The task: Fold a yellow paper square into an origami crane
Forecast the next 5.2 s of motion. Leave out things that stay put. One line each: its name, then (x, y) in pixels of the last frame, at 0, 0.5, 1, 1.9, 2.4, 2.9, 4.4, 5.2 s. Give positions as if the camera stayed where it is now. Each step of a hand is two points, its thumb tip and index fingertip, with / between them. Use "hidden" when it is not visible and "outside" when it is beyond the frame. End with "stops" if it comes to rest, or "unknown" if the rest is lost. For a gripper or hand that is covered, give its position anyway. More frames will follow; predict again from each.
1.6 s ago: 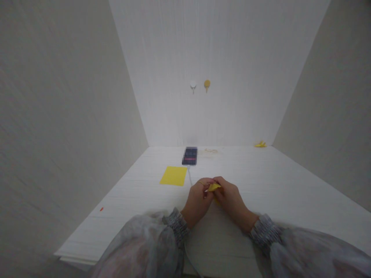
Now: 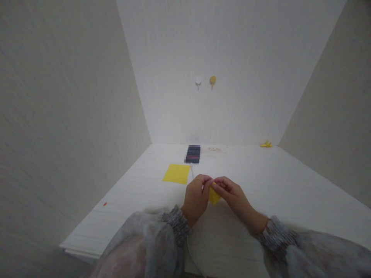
folded yellow origami paper: (214, 195) (216, 189) (213, 191) (218, 191) (218, 194) (218, 193) (221, 200) (214, 197)
left hand: (211, 180)/(213, 183) (216, 186)/(210, 176) (219, 194)/(215, 179) (212, 191)/(218, 181) (211, 190)/(219, 186) (215, 192)/(221, 189) (218, 193)/(217, 185) (214, 193)/(216, 184)
right hand: (215, 184)/(212, 184) (217, 187)/(215, 185) (223, 190)/(219, 187) (223, 182)/(223, 182) (224, 185)/(223, 185) (226, 187)/(226, 187) (215, 203)/(209, 202) (220, 188)/(219, 186)

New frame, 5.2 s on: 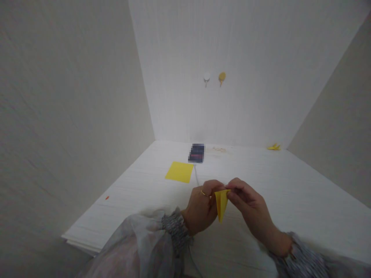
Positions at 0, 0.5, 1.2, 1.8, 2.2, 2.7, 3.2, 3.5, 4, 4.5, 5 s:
folded yellow origami paper: (221, 202) (224, 193) (229, 201) (219, 200) (219, 206) (221, 207) (221, 208) (222, 210) (221, 213) (211, 199) (223, 207)
left hand: (221, 199)/(223, 188) (225, 197)/(228, 192) (224, 204)/(230, 206) (222, 193)/(221, 195) (220, 191)/(219, 194) (222, 193)/(220, 196) (222, 194)/(221, 197) (224, 195)/(222, 199) (224, 197)/(222, 200) (213, 188)/(211, 191) (222, 195)/(222, 197)
right hand: (228, 193)/(227, 190) (234, 194)/(234, 194) (236, 201)/(231, 195) (227, 196)/(224, 199) (225, 198)/(223, 201) (225, 198)/(223, 203) (226, 199)/(223, 201) (226, 200)/(225, 203) (223, 199)/(223, 206) (232, 194)/(234, 202) (224, 197)/(226, 204)

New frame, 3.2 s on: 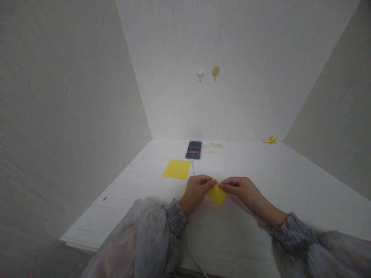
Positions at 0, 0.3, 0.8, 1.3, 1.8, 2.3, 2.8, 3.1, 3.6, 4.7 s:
folded yellow origami paper: (217, 194) (217, 195) (217, 198) (208, 187) (218, 194) (221, 197) (221, 192) (223, 190) (218, 185) (220, 194)
left hand: (217, 181)/(217, 185) (219, 182)/(218, 186) (219, 183)/(217, 187) (209, 176)/(207, 180) (218, 182)/(218, 184) (221, 187)/(219, 187) (220, 185)/(216, 185) (220, 184)/(217, 183) (216, 180)/(212, 178) (223, 204)/(224, 199)
right hand: (221, 185)/(219, 188) (221, 186)/(220, 190) (219, 186)/(219, 192) (227, 181)/(229, 189) (220, 184)/(222, 191) (220, 182)/(221, 186) (221, 180)/(220, 184) (223, 177)/(222, 183) (220, 185)/(222, 191) (222, 194)/(225, 191)

